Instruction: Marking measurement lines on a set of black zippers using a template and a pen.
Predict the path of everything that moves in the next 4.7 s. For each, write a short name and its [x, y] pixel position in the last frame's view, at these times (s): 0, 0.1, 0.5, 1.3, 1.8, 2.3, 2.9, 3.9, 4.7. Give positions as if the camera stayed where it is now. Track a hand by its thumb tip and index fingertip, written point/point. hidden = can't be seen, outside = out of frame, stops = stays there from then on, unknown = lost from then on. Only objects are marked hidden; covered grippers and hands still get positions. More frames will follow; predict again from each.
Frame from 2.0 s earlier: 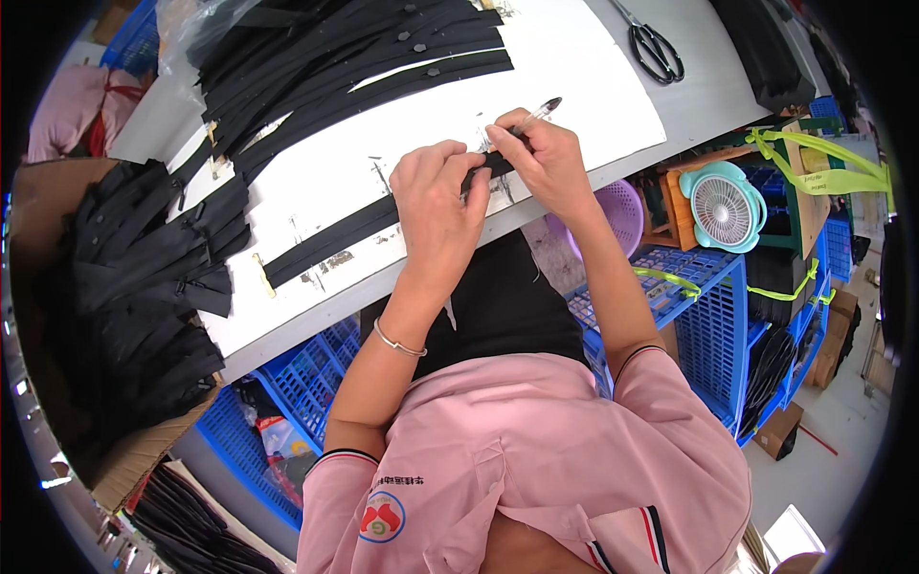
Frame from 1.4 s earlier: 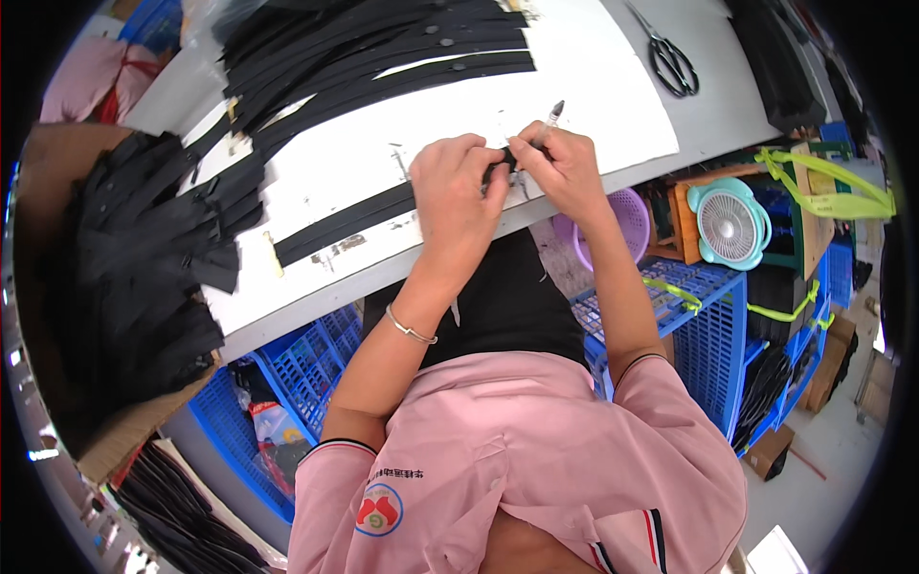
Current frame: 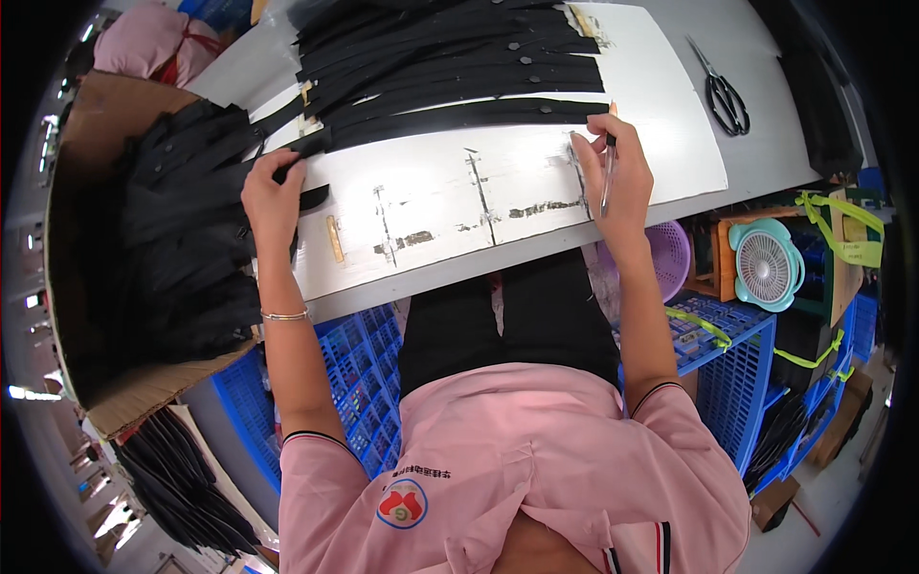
clear pen with black tip: [607, 169] [615, 182] [564, 254] [614, 228] [627, 220] [437, 178] [425, 188] [527, 162] [525, 165]
black zipper: [237, 179] [229, 178] [335, 228] [475, 191] [476, 200] [479, 200] [472, 201] [474, 201] [483, 200]
left hand: [300, 163]/[290, 150] [287, 156]/[280, 150] [459, 184]/[464, 163] [448, 254]/[423, 207] [428, 273]/[390, 227] [434, 267]/[392, 225] [435, 267]/[387, 226] [432, 269]/[385, 229] [477, 212]/[473, 203]
right hand: [573, 142]/[594, 124] [584, 154]/[603, 137] [552, 220]/[567, 204] [607, 201]/[622, 182] [616, 194]/[627, 176] [401, 198]/[401, 194] [397, 206]/[400, 201] [473, 179]/[473, 183] [494, 173]/[498, 172]

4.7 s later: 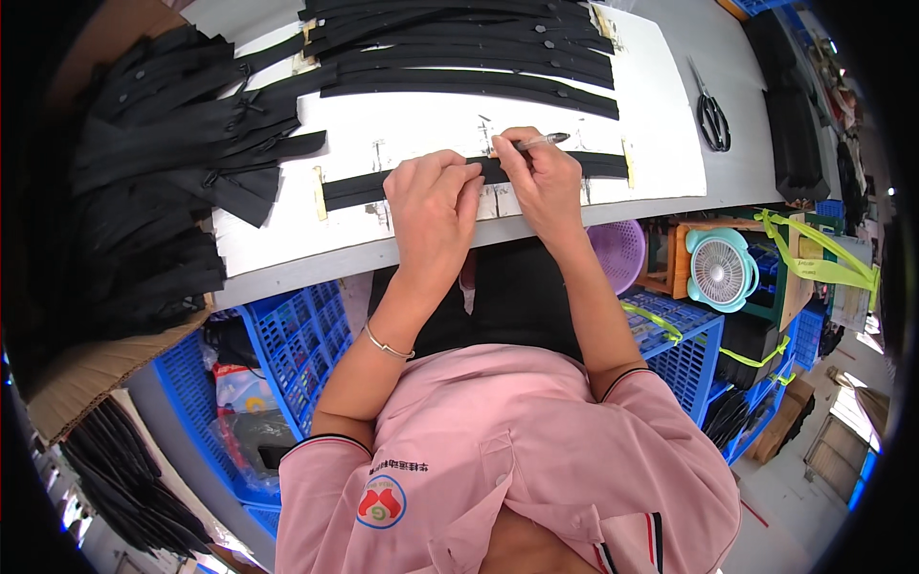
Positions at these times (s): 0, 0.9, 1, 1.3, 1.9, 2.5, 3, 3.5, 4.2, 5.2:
clear pen with black tip: [531, 142] [634, 142] [629, 143] [613, 140] [606, 144] [662, 164] [655, 159] [565, 217] [615, 213] [516, 162]
black zipper: [481, 171] [486, 169] [488, 168] [476, 172] [475, 171] [460, 99] [472, 81] stops
black zipper: hidden hidden hidden hidden hidden hidden [219, 159] [407, 171] [473, 158] [462, 169]
left hand: [477, 182]/[475, 172] [472, 183]/[473, 173] [507, 179]/[507, 168] [564, 171]/[565, 161] [562, 170]/[561, 161] [510, 116]/[541, 90] [289, 163]/[294, 132] [529, 162]/[527, 148] [435, 214]/[422, 171] [414, 235]/[381, 188]
right hand: [499, 145]/[501, 145] [602, 134]/[593, 137] [596, 137]/[589, 138] [585, 137]/[581, 141] [579, 149]/[578, 153] [636, 146]/[624, 140] [624, 137]/[614, 127] [556, 178]/[569, 153] [608, 185]/[616, 159] [468, 155]/[458, 147]

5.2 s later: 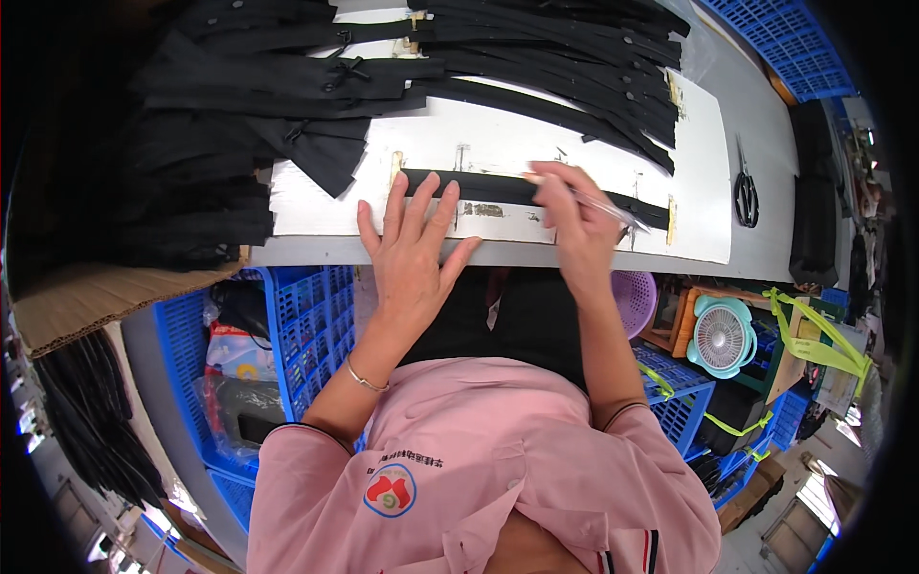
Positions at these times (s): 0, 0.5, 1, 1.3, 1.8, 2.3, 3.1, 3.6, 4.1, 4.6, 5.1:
clear pen with black tip: [586, 199] [514, 168] [506, 177] [502, 180] [610, 188] [600, 191] [678, 203] [663, 199] [664, 208] [659, 209] [639, 210]
left hand: [470, 242]/[453, 190] [476, 243]/[451, 189] [475, 241]/[450, 189] [473, 243]/[448, 191] [486, 250]/[461, 188] [532, 266]/[525, 204] [524, 259]/[518, 205] [610, 224]/[616, 201] [613, 221]/[615, 203] [614, 222]/[620, 203] [371, 103]/[369, 84]
right hand: [546, 182]/[536, 171] [473, 168]/[473, 166] [466, 183]/[467, 184] [474, 185]/[472, 191] [578, 174]/[566, 180] [570, 180]/[560, 187] [655, 186]/[641, 189] [642, 187]/[633, 192] [640, 194]/[631, 198] [638, 208]/[631, 212] [598, 208]/[630, 180]

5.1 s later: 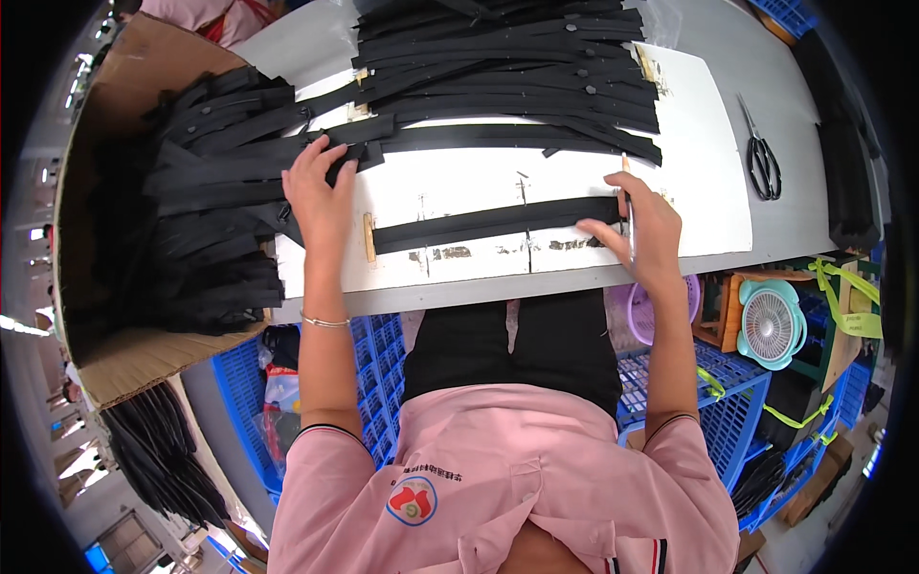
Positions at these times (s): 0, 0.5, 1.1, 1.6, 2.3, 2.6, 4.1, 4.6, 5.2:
clear pen with black tip: [629, 212] [627, 178] [653, 264] [665, 262] [562, 222] [487, 200] [582, 186] [568, 191] [560, 195]
black zipper: [500, 220] [511, 141] [514, 135] stops
black zipper: [266, 179] [339, 204] [521, 206] [515, 211] [503, 218] [509, 220] [515, 218] stops
left hand: [347, 166]/[340, 149] [438, 164]/[446, 146] [455, 168]/[456, 148] [480, 268]/[457, 214] [454, 275]/[416, 231] [458, 276]/[418, 230] [453, 277]/[414, 232] [527, 281]/[508, 223] [519, 276]/[504, 225]
right hand: [584, 220]/[612, 182] [596, 160]/[616, 144] [633, 243]/[655, 221] [652, 238]/[666, 217] [518, 210]/[511, 193] [447, 208]/[446, 204] [544, 188]/[542, 191] [535, 191]/[536, 194] [537, 212]/[534, 216]

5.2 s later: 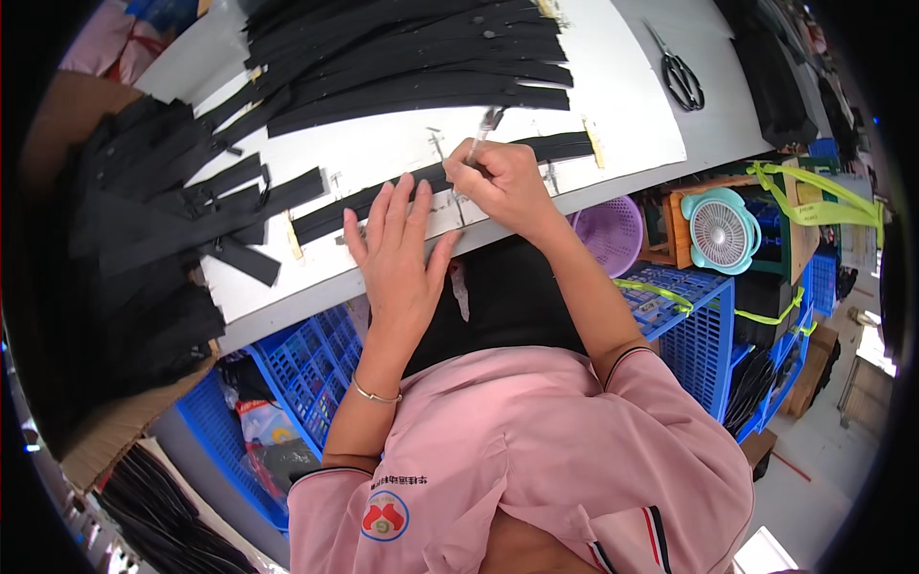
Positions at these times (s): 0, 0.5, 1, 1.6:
clear pen with black tip: [477, 143] [593, 118] [573, 124] [562, 123]
left hand: [454, 236]/[426, 187] [462, 219]/[440, 182] [528, 158]/[522, 147] [525, 154]/[519, 144]
right hand: [456, 165]/[454, 171] [551, 119]/[546, 122] [543, 127]/[543, 137] [538, 135]/[536, 138]

